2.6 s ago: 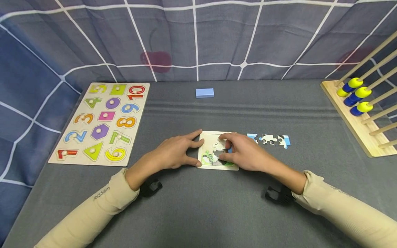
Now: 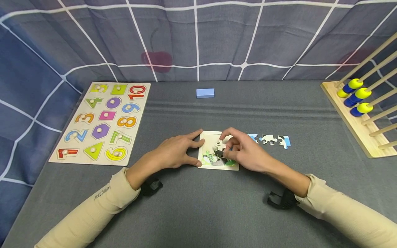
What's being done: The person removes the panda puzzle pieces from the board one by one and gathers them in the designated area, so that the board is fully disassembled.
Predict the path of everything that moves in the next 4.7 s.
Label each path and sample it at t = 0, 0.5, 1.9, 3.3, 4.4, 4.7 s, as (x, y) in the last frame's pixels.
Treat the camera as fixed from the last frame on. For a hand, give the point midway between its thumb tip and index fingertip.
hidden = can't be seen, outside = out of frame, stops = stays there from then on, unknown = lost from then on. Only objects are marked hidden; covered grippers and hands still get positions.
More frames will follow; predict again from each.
black and white panda face puzzle piece: (220, 147) (236, 150) (272, 155) stops
right hand: (221, 150) (236, 153) (273, 156) (274, 157) (259, 155) (238, 154)

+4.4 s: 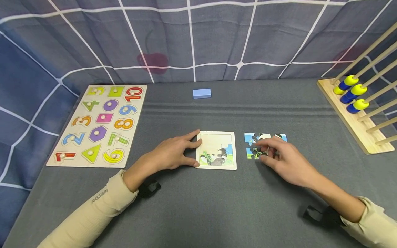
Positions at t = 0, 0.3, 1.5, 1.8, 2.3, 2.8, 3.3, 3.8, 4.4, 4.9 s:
blue sky and panda edge puzzle piece: (227, 150) (227, 150) (227, 150) (226, 149) (226, 149) (226, 149) (226, 149) (230, 150) (258, 150) (282, 151)
right hand: (256, 154) (235, 153) (223, 153) (224, 153) (226, 151) (225, 149) (225, 150) (229, 152) (256, 152) (280, 152)

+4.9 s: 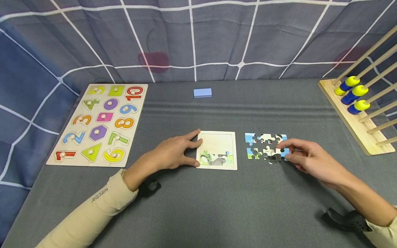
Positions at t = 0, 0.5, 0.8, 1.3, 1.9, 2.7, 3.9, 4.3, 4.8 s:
right hand: (280, 152) (287, 154) (286, 155) (286, 155) (285, 154) (245, 163) (207, 159) stops

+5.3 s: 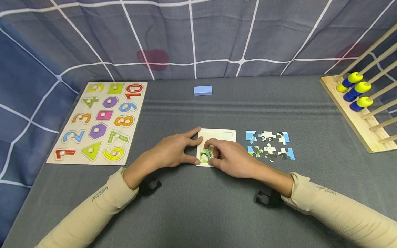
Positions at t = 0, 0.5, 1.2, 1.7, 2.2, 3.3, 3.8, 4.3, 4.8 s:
green bamboo corner puzzle piece: (206, 156) (206, 156) (206, 156) (208, 155) (223, 159) (256, 167) stops
right hand: (205, 157) (206, 156) (206, 156) (209, 153) (226, 158) (257, 167) (255, 169) (255, 168) (251, 167)

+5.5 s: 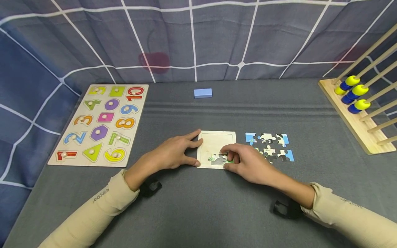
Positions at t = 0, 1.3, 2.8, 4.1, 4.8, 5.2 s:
dark panda body puzzle piece: (218, 161) (217, 160) (216, 160) (269, 170) (271, 170) (272, 171)
right hand: (222, 162) (220, 163) (221, 161) (274, 168) stops

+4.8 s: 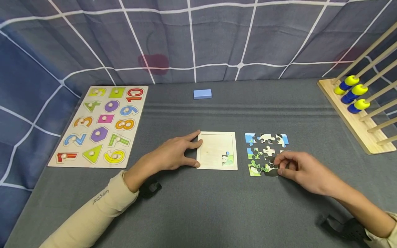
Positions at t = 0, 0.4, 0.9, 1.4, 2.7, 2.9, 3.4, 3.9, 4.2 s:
right hand: (277, 169) (277, 168) (277, 168) (277, 165) (228, 161) stops

